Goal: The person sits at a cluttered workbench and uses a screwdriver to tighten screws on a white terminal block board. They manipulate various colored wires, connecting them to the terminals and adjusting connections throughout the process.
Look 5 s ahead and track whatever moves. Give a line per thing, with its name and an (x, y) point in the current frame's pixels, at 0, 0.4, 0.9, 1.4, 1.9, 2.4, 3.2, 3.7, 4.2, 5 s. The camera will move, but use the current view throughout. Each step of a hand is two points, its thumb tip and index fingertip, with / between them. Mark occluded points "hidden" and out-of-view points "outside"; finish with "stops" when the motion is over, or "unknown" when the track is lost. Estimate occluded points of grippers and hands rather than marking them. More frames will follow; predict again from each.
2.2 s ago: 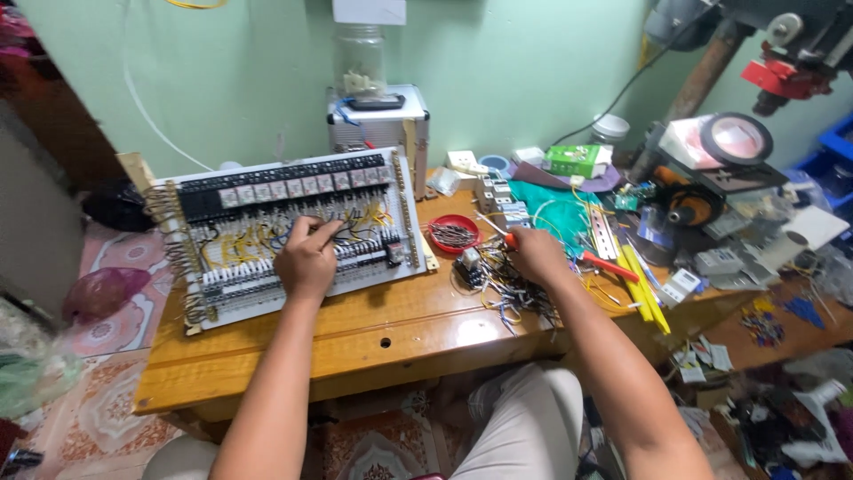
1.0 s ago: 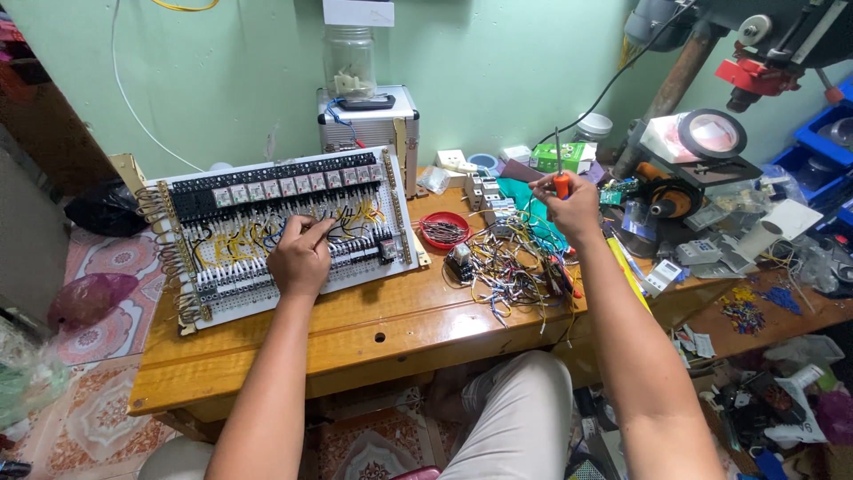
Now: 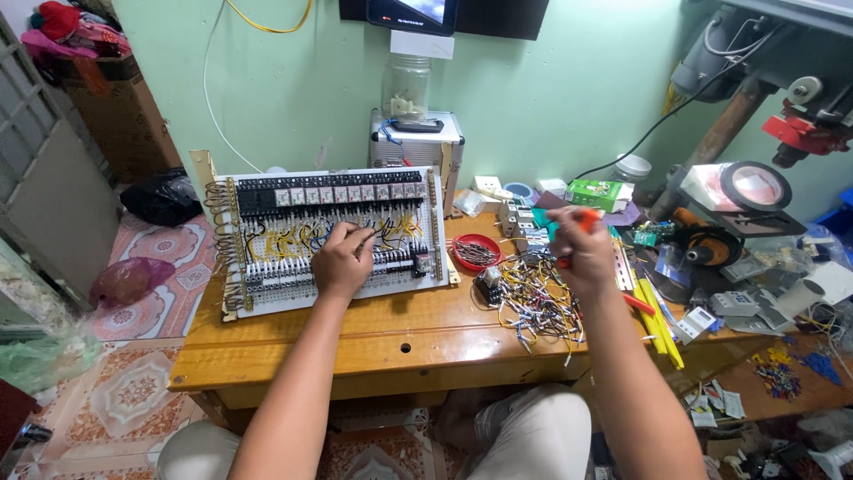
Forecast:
orange and blue screwdriver: (584, 221) (450, 268) (449, 280) (443, 287) (447, 261) (429, 214) (403, 209) (386, 209) (398, 209) (402, 199)
short dark wire with white ends: hidden (423, 314) (394, 327) (395, 342) (403, 281) (391, 239) (389, 239) stops
left hand: (372, 237)/(375, 233) (419, 266)/(420, 255) (405, 293)/(401, 287) (406, 298)/(406, 292) (397, 250)/(394, 243) (388, 224)/(384, 220) stops
right hand: (557, 209)/(560, 211) (420, 281)/(427, 278) (419, 283)/(410, 278) (411, 295)/(413, 297) (456, 283)/(454, 248) (435, 222)/(438, 207) (410, 214)/(401, 205) (383, 210)/(375, 204) (394, 217)/(393, 204) (404, 205)/(395, 195)

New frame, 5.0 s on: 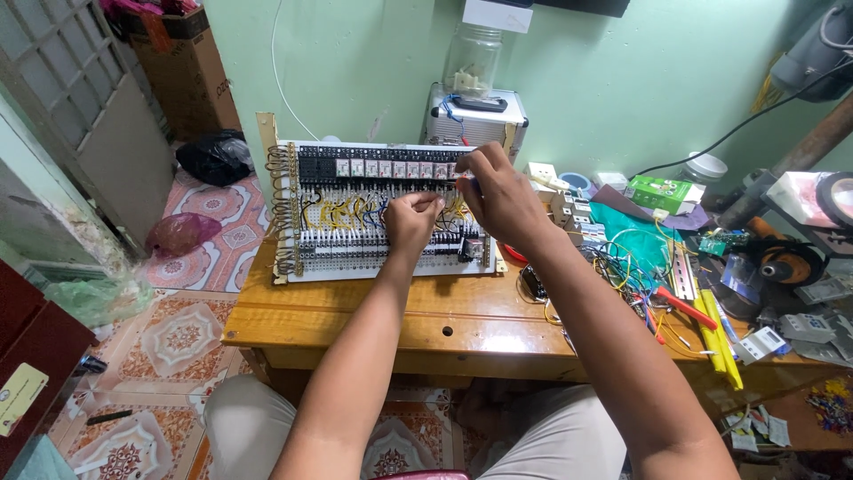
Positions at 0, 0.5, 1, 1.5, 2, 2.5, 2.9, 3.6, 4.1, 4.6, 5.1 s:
orange and blue screwdriver: (467, 176) (466, 178) (465, 182) (461, 184) (460, 185) (464, 182) (463, 183) (459, 183) (458, 182) (455, 198) (460, 222)
short dark wire with white ends: (437, 211) (437, 211) (440, 209) (440, 210) (435, 208) (437, 207) (437, 207) (439, 206) (433, 218) (412, 206) (411, 204)
left hand: (441, 202)/(441, 198) (441, 204)/(440, 199) (443, 206)/(439, 201) (442, 204)/(435, 202) (441, 202)/(428, 206) (440, 202)/(428, 207) (440, 202)/(429, 207) (441, 208)/(430, 209) (436, 227)/(439, 214) (417, 207)/(421, 205) (413, 206)/(411, 201)
right hand: (467, 182)/(460, 171) (463, 185)/(458, 175) (460, 188)/(457, 178) (455, 190)/(454, 179) (462, 192)/(456, 178) (464, 188)/(465, 173) (463, 187)/(471, 177) (460, 191)/(469, 181) (454, 190)/(467, 184) (456, 198)/(464, 189) (461, 228)/(468, 218)

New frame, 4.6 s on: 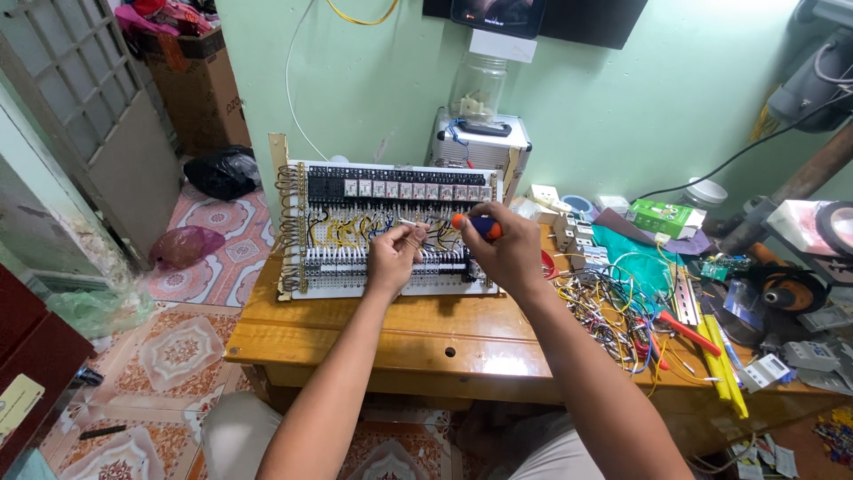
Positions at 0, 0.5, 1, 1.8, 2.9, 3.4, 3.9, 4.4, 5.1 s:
orange and blue screwdriver: (460, 221) (465, 245) (462, 247) (456, 219) (414, 208) stops
right hand: (461, 221)/(469, 213) (466, 250)/(473, 241) (464, 253)/(470, 244) (457, 226)/(464, 217) (417, 209)/(416, 196) (416, 207)/(411, 199) (423, 212)/(414, 201) (421, 209)/(417, 202) (414, 212)/(417, 208)

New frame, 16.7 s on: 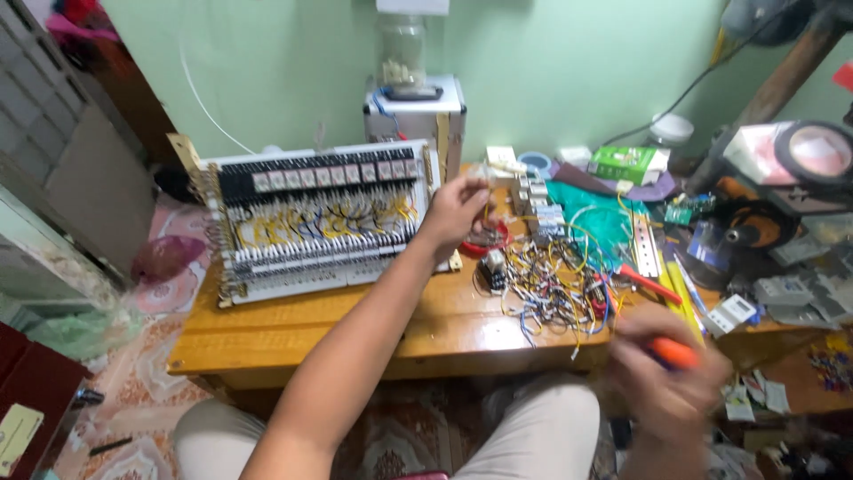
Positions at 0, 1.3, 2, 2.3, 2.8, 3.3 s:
orange and blue screwdriver: (669, 352) (427, 368) (431, 354) (429, 349) (421, 348) (417, 345)
short yellow wire with white ends: (484, 200) (374, 375) (353, 366) (354, 367) (362, 381) (354, 365)
left hand: (487, 195)/(493, 195) (365, 343)/(373, 351) (388, 354)/(389, 348) (390, 355)/(395, 346) (386, 348)/(392, 359) (391, 349)/(389, 350)
right hand: (623, 357)/(622, 342) (392, 359)/(396, 367) (398, 330)/(397, 341) (393, 328)/(393, 332) (382, 339)/(389, 346) (387, 336)/(394, 345)

